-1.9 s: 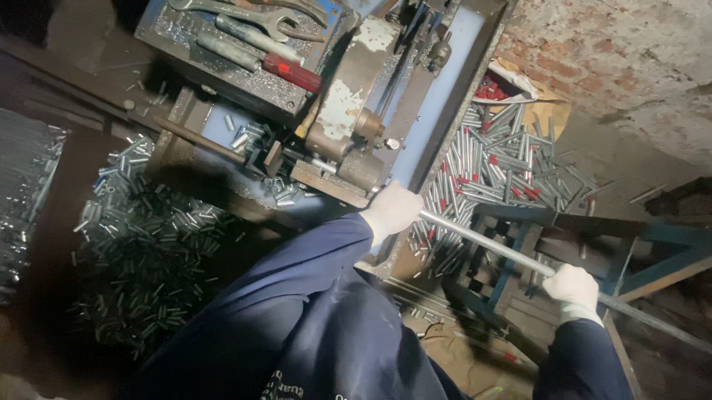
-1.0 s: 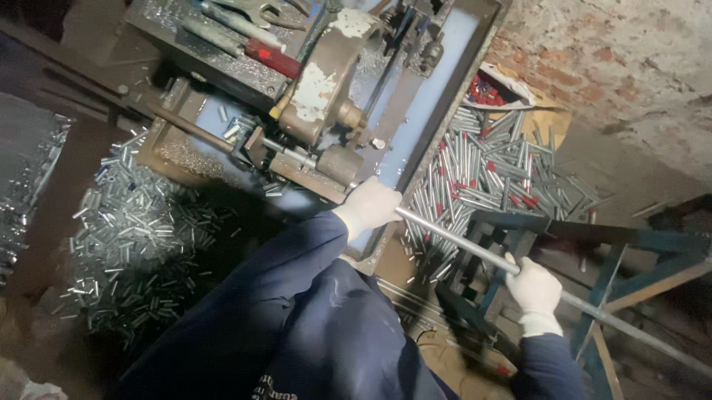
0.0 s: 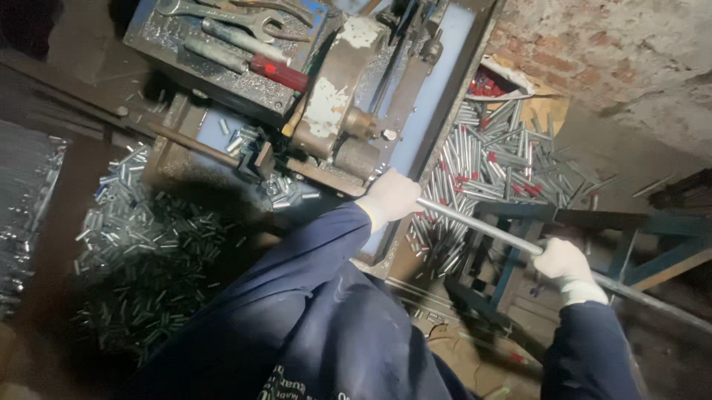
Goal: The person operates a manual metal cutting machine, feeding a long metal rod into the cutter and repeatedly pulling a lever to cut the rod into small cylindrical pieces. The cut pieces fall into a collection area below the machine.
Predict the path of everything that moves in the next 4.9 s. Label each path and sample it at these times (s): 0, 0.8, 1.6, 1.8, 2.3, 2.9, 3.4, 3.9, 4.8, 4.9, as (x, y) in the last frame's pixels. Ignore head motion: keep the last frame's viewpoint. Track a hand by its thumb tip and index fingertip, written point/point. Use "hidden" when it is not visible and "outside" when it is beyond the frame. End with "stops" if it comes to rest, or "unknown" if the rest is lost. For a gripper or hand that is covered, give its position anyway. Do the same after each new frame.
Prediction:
long metal rod: (510, 239) (513, 256) (517, 256) (518, 255) (514, 251) (505, 238) (508, 255) (516, 247) (515, 256) (517, 257)
left hand: (424, 212)/(407, 204) (410, 215)/(401, 209) (412, 216)/(402, 207) (415, 217)/(405, 208) (415, 215)/(407, 212) (420, 209)/(407, 203) (411, 218)/(402, 212) stops
right hand: (537, 260)/(532, 254) (541, 271)/(542, 269) (543, 272)/(546, 272) (536, 272)/(552, 271) (550, 272)/(560, 274) (549, 262)/(552, 258) (523, 266)/(528, 260) (527, 266)/(536, 263) (552, 278)/(556, 267) (554, 277)/(553, 272)

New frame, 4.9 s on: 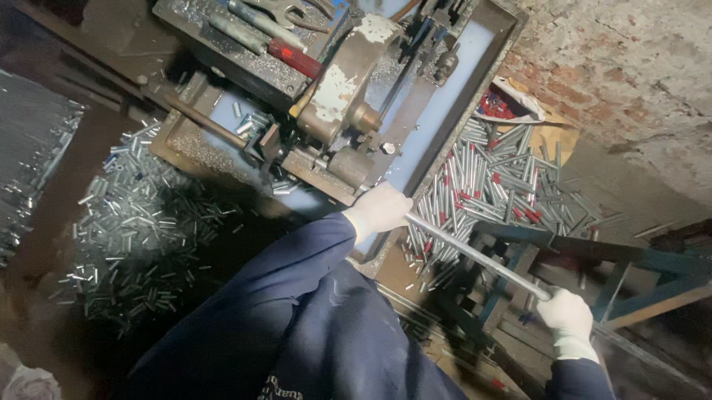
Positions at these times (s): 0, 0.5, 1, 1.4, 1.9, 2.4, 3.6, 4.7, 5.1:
long metal rod: (507, 274) (506, 272) (506, 268) (500, 264) (498, 255) (502, 269) (511, 267) stops
right hand: (543, 300)/(543, 296) (531, 290)/(531, 284) (529, 287)/(535, 288) (535, 291)/(546, 299) (536, 282)/(547, 270) (514, 283)/(526, 290) (558, 297)/(561, 294) (537, 294)/(539, 294) (544, 296)/(552, 298)

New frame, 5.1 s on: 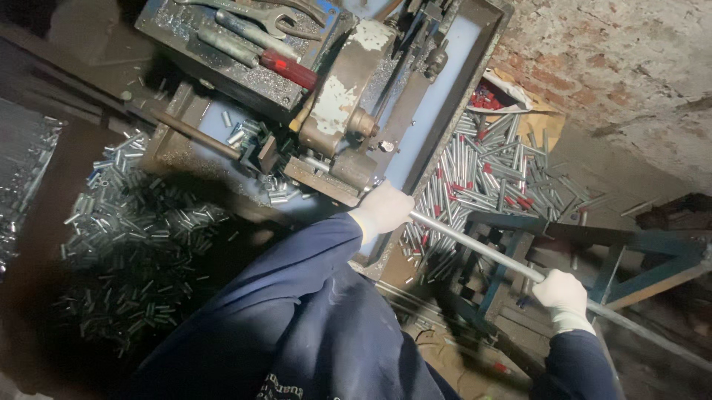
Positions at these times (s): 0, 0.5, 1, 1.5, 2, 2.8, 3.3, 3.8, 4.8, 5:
long metal rod: (508, 262) (501, 252) (499, 255) (506, 261) (504, 248) (510, 265) (509, 264) (508, 266) (500, 246) (502, 250)
right hand: (541, 284)/(548, 285) (544, 285)/(547, 281) (512, 275)/(531, 269) (517, 275)/(525, 279) (530, 268)/(534, 265) (541, 286)/(553, 290) (534, 279)/(545, 286) (532, 280)/(542, 285) (542, 271)/(544, 263) (532, 267)/(544, 271)

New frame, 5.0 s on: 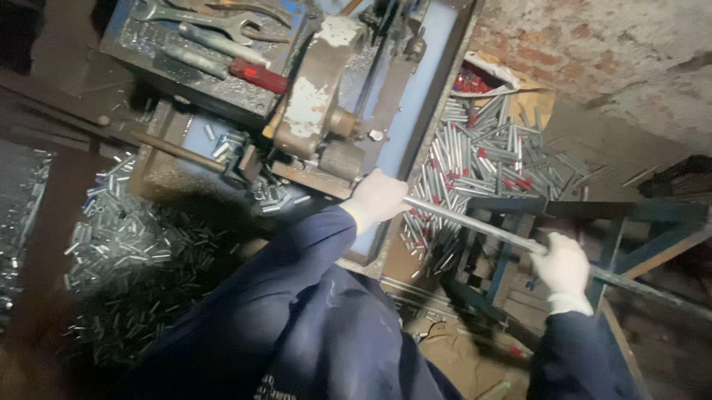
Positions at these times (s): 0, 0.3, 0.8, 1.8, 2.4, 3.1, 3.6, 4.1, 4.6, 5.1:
long metal rod: (503, 236) (500, 247) (508, 244) (511, 250) (507, 249) (509, 249) (500, 244) (500, 237) (502, 248) (505, 243)
left hand: (412, 207)/(396, 200) (407, 220)/(393, 209) (407, 212)/(398, 206) (404, 215)/(389, 208) (404, 212)/(392, 207) (404, 214)/(395, 208) (403, 214)/(394, 208) (407, 210)/(394, 200) (404, 219)/(390, 207) (409, 216)/(396, 205)
right hand: (536, 249)/(548, 252) (518, 250)/(532, 255) (520, 253)/(526, 256) (553, 271)/(551, 262) (537, 264)/(549, 266) (532, 264)/(544, 262) (536, 267)/(551, 267) (537, 255)/(542, 250) (514, 257)/(524, 258) (521, 261)/(532, 256)

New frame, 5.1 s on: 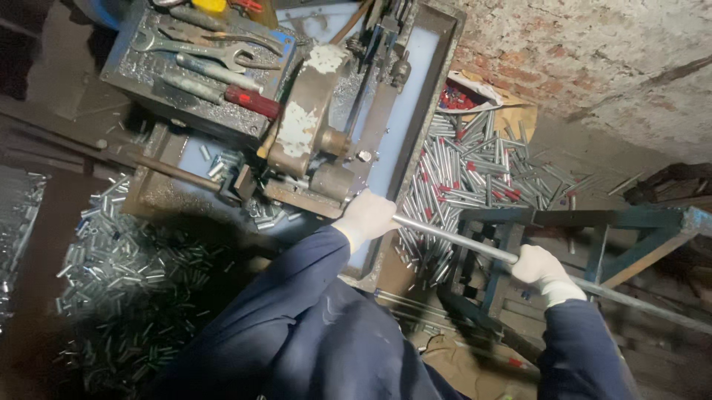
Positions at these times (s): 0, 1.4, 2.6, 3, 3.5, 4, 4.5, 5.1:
long metal rod: (494, 252) (494, 257) (484, 245) (486, 250) (492, 251) (488, 238) (493, 255) (496, 259)
right hand: (510, 269)/(521, 264) (525, 272)/(531, 274) (532, 266)/(531, 259) (506, 264)/(519, 260) (507, 265)/(517, 266) (516, 255)/(519, 256) (528, 269)/(537, 267) (519, 272)/(524, 268)

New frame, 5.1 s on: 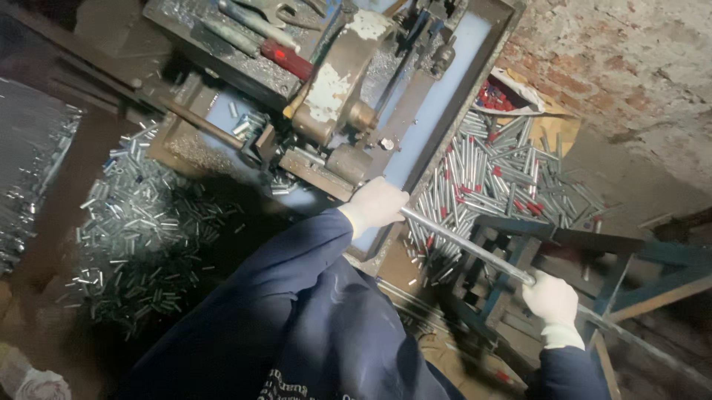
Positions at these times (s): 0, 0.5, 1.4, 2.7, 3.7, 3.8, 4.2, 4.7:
long metal rod: (503, 266) (501, 262) (494, 245) (499, 252) (497, 260) stops
right hand: (524, 283)/(530, 281) (523, 282)/(534, 287) (534, 274)/(534, 265) (515, 263)/(527, 264) (531, 283)/(531, 279) (531, 285)/(538, 282) (524, 286)/(535, 285) (508, 279)/(523, 283)

